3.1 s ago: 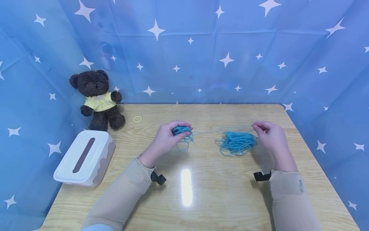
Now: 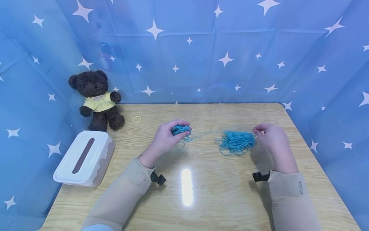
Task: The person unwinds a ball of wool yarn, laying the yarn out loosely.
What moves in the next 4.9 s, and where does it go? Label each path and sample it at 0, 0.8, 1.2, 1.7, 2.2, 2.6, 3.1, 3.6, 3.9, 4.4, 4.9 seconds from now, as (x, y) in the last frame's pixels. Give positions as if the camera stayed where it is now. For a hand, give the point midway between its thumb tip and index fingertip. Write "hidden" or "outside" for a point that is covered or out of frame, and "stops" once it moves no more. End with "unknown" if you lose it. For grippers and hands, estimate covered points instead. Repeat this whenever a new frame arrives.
right hand: (258, 130) (217, 130) (201, 141) (222, 131) (248, 120) (258, 125) (246, 130) (201, 139) (205, 139) (224, 128) (249, 118)

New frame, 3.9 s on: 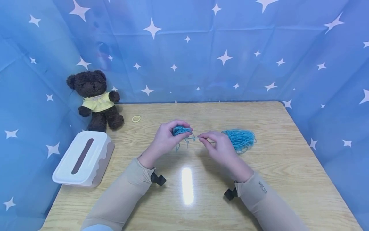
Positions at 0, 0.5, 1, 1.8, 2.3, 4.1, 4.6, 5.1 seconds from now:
right hand: (204, 138) (223, 127) (249, 117) (266, 132) (241, 125) (259, 126) (238, 125) (194, 140)

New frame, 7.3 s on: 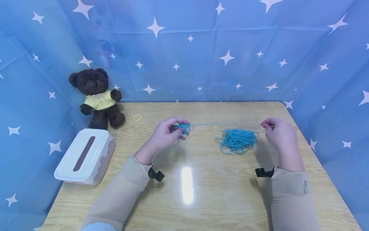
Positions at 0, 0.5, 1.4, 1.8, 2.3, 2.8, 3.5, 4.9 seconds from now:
right hand: (268, 124) (241, 125) (220, 126) (242, 121) (263, 124) (262, 130) (201, 137) (265, 115)

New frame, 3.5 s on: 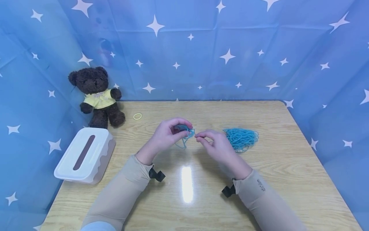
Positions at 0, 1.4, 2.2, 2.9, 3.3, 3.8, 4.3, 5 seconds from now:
turquoise wool yarn: (184, 132) (183, 125) (184, 125) (186, 126) (188, 124) (190, 123) (184, 124) (186, 125)
left hand: (195, 130) (188, 124) (190, 124) (192, 126) (191, 126) (189, 124) (185, 121) (185, 122)
right hand: (201, 137) (265, 115) (244, 123) (212, 128) (235, 117) (243, 122) (256, 115) (273, 111)

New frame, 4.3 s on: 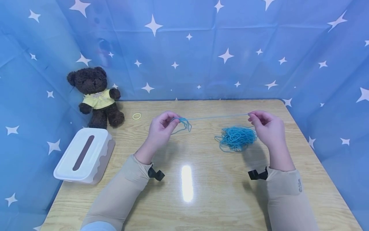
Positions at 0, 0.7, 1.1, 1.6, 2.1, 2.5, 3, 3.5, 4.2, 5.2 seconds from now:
turquoise wool yarn: (183, 123) (185, 125) (180, 129) (181, 130) (178, 128) (179, 122) (180, 126) (181, 126) (187, 128) (189, 134)
left hand: (184, 121) (185, 122) (184, 122) (185, 122) (184, 120) (187, 123) (189, 126) (189, 125) (192, 128) (195, 130)
right hand: (254, 114) (272, 110) (272, 123) (225, 125) (204, 134) (231, 118) (260, 113) (264, 127) (200, 131) (198, 136)

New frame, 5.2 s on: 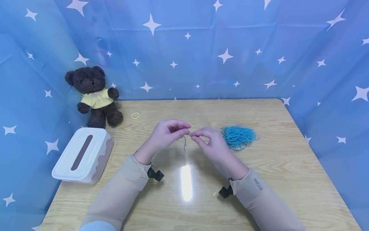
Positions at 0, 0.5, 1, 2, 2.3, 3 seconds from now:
right hand: (196, 136) (223, 120) (248, 118) (242, 125) (204, 133) unknown

